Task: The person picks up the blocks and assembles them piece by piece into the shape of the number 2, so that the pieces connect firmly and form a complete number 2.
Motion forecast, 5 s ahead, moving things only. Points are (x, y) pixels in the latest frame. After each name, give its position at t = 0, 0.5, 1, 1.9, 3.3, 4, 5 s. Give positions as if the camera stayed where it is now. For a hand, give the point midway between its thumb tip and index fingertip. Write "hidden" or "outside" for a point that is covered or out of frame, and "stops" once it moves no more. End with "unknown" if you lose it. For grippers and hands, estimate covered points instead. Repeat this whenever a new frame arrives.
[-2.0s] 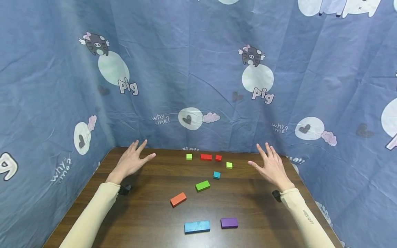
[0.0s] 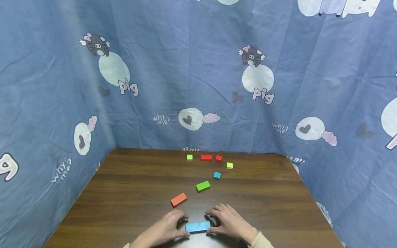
long blue block: (198, 227) (198, 227) (198, 224) (199, 213) (198, 206) stops
left hand: (184, 225) (186, 226) (187, 223) (185, 212) (185, 204) stops
right hand: (201, 221) (201, 225) (202, 222) (202, 213) (208, 205) (220, 209) (224, 218)

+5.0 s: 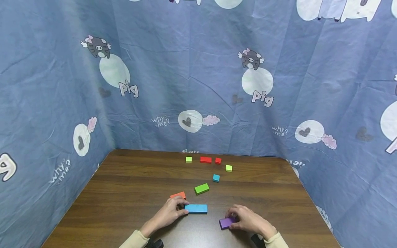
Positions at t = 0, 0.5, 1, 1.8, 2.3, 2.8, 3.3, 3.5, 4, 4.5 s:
purple block: (228, 223) (233, 217) (234, 212) (227, 207) (222, 208) (217, 209) (214, 209) stops
right hand: (222, 221) (226, 216) (227, 211) (220, 206) (215, 206) (211, 208) (209, 208) (208, 208) (207, 208) (202, 206)

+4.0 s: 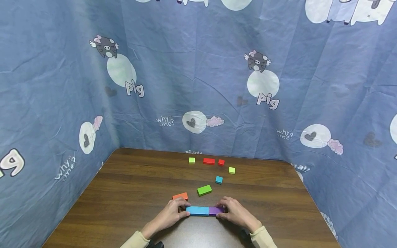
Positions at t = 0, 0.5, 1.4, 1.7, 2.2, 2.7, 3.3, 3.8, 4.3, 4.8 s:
left hand: (185, 208) (185, 208) (185, 208) (185, 208) (182, 203) (178, 196) (174, 196) (175, 195) (176, 194) (179, 193)
right hand: (210, 210) (205, 208) (201, 209) unknown

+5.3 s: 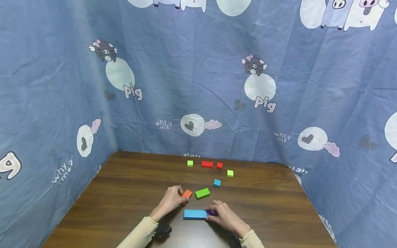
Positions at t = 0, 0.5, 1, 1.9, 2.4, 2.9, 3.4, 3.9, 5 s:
right hand: (199, 212) (199, 213) (199, 212) (199, 213) (199, 213) (199, 212) (208, 199) (215, 185) (199, 189)

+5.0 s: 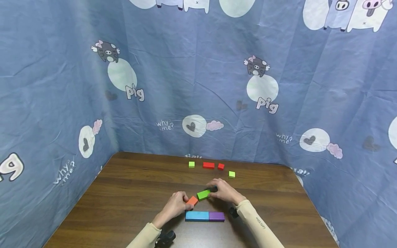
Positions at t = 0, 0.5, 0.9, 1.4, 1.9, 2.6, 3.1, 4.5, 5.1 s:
right hand: (201, 190) (201, 192) (203, 191) (202, 190) (199, 190) (198, 190) (197, 190) (200, 186) (211, 180)

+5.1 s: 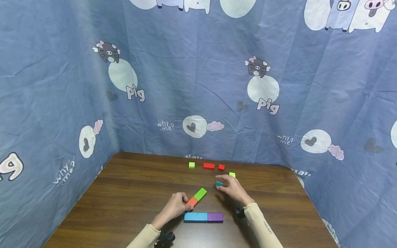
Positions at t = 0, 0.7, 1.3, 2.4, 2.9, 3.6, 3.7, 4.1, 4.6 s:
small blue block: (219, 184) (219, 185) (218, 185) (208, 186) stops
right hand: (211, 181) (215, 183) (213, 185) (204, 187) stops

